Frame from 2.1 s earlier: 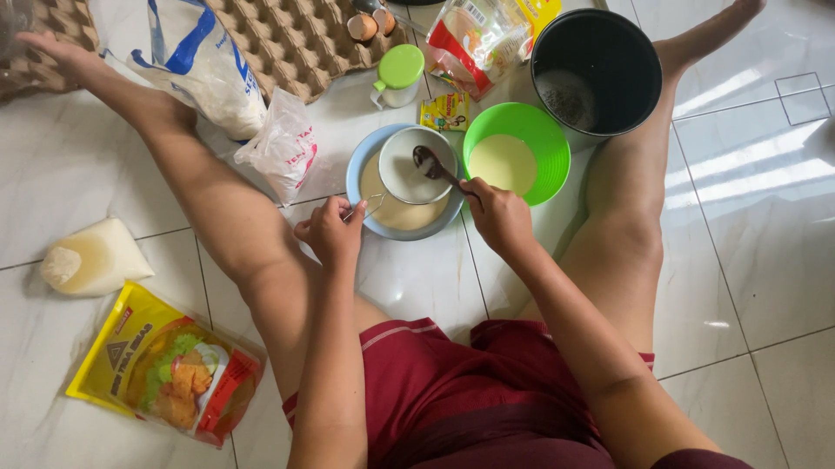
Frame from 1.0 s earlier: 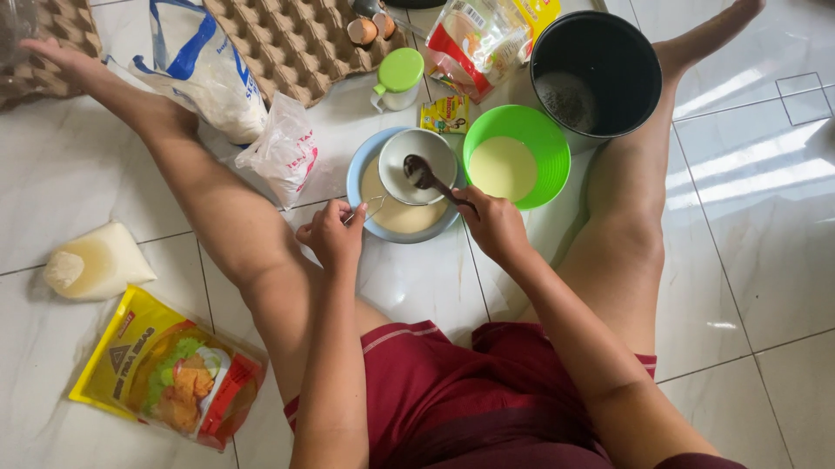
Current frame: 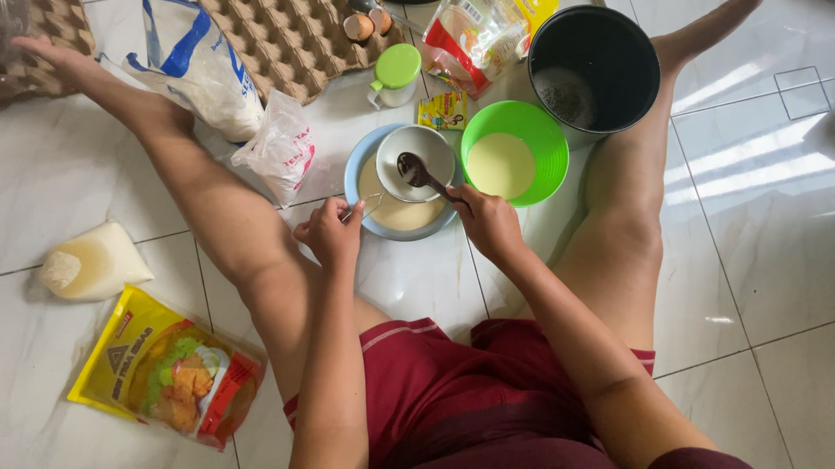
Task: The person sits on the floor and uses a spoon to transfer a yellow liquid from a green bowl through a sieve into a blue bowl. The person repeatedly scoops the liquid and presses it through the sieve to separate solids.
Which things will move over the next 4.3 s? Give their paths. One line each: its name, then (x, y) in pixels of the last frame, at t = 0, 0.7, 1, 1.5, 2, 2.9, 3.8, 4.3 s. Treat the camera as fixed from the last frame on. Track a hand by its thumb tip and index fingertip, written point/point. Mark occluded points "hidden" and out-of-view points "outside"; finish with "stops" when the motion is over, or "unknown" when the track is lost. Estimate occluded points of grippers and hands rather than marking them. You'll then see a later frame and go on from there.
dark brown spoon: (437, 186) (439, 182) (439, 181) (446, 175) (440, 183) (443, 181) (477, 163) (500, 182)
right hand: (459, 207)/(456, 200) (460, 200)/(456, 195) (459, 200)/(457, 193) (464, 194)/(462, 186) (460, 201)/(458, 195) (465, 199)/(463, 194) (499, 190)/(496, 173) (518, 201)/(517, 194)

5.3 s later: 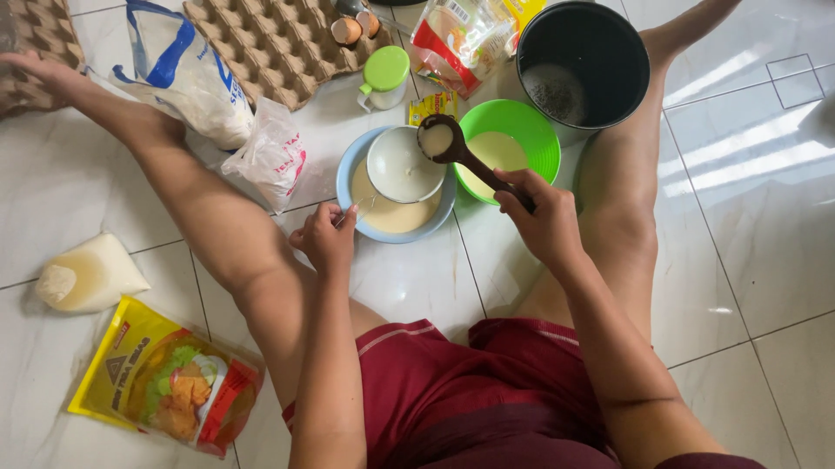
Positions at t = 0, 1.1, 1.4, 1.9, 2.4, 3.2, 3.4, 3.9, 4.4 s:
dark brown spoon: (475, 164) (446, 171) (435, 184) (447, 175) (423, 175) (431, 145) (435, 155) (436, 174) (433, 174)
right hand: (501, 198)/(499, 175) (465, 191)/(462, 182) (456, 198)/(454, 191) (467, 189)/(465, 183) (445, 203)/(440, 190) (477, 187)/(461, 174) (469, 192)/(458, 179) (461, 207)/(451, 191) (457, 207)/(448, 189)

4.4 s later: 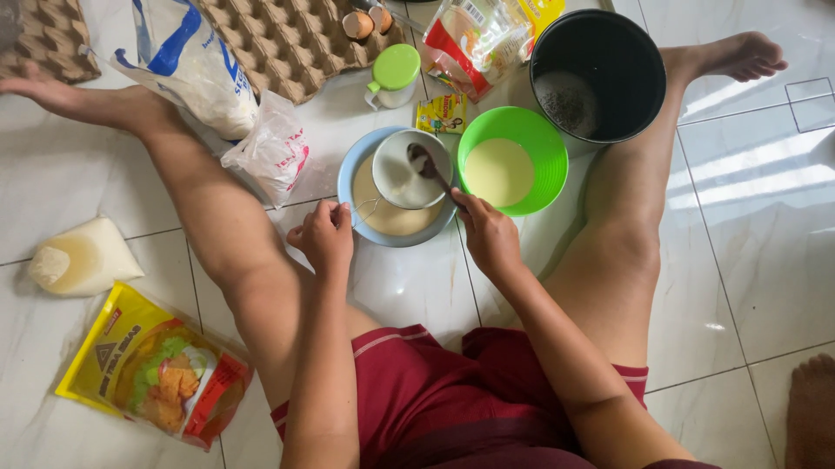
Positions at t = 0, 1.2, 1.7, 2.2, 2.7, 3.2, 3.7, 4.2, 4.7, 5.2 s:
dark brown spoon: (440, 179) (430, 190) (427, 197) (430, 196) (495, 167) (514, 159) (512, 146) (511, 141) (504, 166) (511, 165)
metal sieve with wire handle: (407, 173) (408, 173) (408, 175) (409, 174) (410, 172) (400, 163) (385, 147) (390, 143) (412, 140) (412, 140)
left hand: (343, 205)/(340, 213) (345, 205)/(341, 213) (345, 206)/(341, 213) (346, 207)/(342, 212) (336, 201)/(333, 207) (344, 206)/(345, 207) (356, 204)/(353, 208) (323, 199)/(323, 183) (361, 198)/(384, 140) (414, 198)/(436, 141)
right hand: (462, 213)/(454, 194) (457, 221)/(447, 205) (453, 227)/(442, 212) (456, 227)/(446, 211) (511, 202)/(512, 181) (531, 181)/(530, 172) (519, 161)/(521, 145) (527, 151)/(531, 136) (503, 173)/(504, 159) (435, 240)/(435, 182)

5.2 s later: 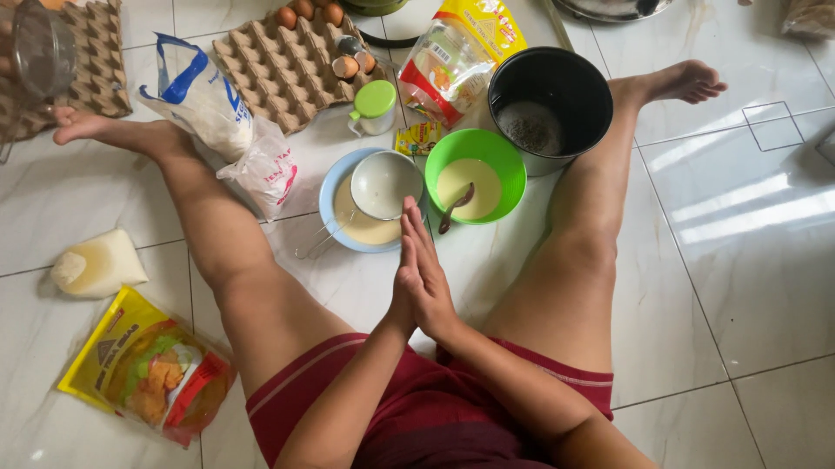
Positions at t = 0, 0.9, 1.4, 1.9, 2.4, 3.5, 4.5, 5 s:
dark brown spoon: (455, 205) (455, 205) (455, 205) (455, 205) (455, 205) (462, 192) (497, 189) (512, 175)
metal sieve with wire handle: (384, 189) (384, 189) (384, 189) (384, 189) (384, 189) (384, 189) (401, 188) (399, 191)
left hand: (383, 231)/(408, 182) (459, 259)/(438, 204) (443, 250)/(467, 264) (426, 264)/(433, 225) (444, 238)/(442, 241) (382, 228)/(384, 222) (358, 237)/(354, 232) (357, 239)/(353, 228)
right hand: (400, 267)/(402, 216) (431, 231)/(435, 181) (430, 249)/(417, 215) (394, 262)/(398, 248) (425, 242)/(437, 253) (458, 215)/(468, 208) (511, 208)/(509, 200) (542, 202)/(538, 198)

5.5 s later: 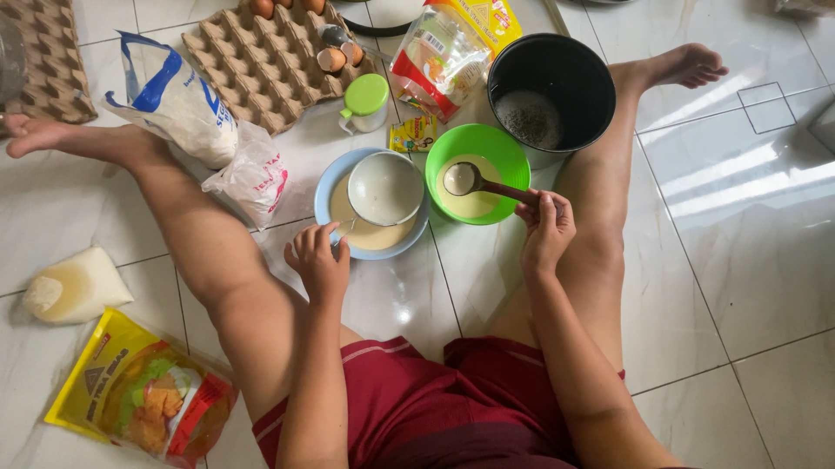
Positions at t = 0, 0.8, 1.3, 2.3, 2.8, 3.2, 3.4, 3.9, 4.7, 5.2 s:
dark brown spoon: (496, 188) (493, 184) (474, 189) (423, 161) (415, 198) (412, 213) (419, 208) (424, 212) (410, 211) (412, 216)
left hand: (342, 239)/(336, 226) (343, 239)/(339, 229) (344, 239)/(339, 229) (344, 242)/(339, 233) (345, 243)/(340, 231) (347, 240)/(341, 230) (347, 241)/(341, 230) (347, 241)/(342, 231) (342, 243)/(327, 235) (345, 242)/(320, 230)
right hand: (547, 197)/(542, 195) (552, 202)/(544, 198) (533, 204)/(524, 198) (498, 215)/(481, 199) (460, 206)/(450, 207) (436, 234)/(433, 223) (439, 226)/(435, 219) (444, 230)/(438, 220) (431, 231)/(426, 217) (436, 234)/(429, 225)

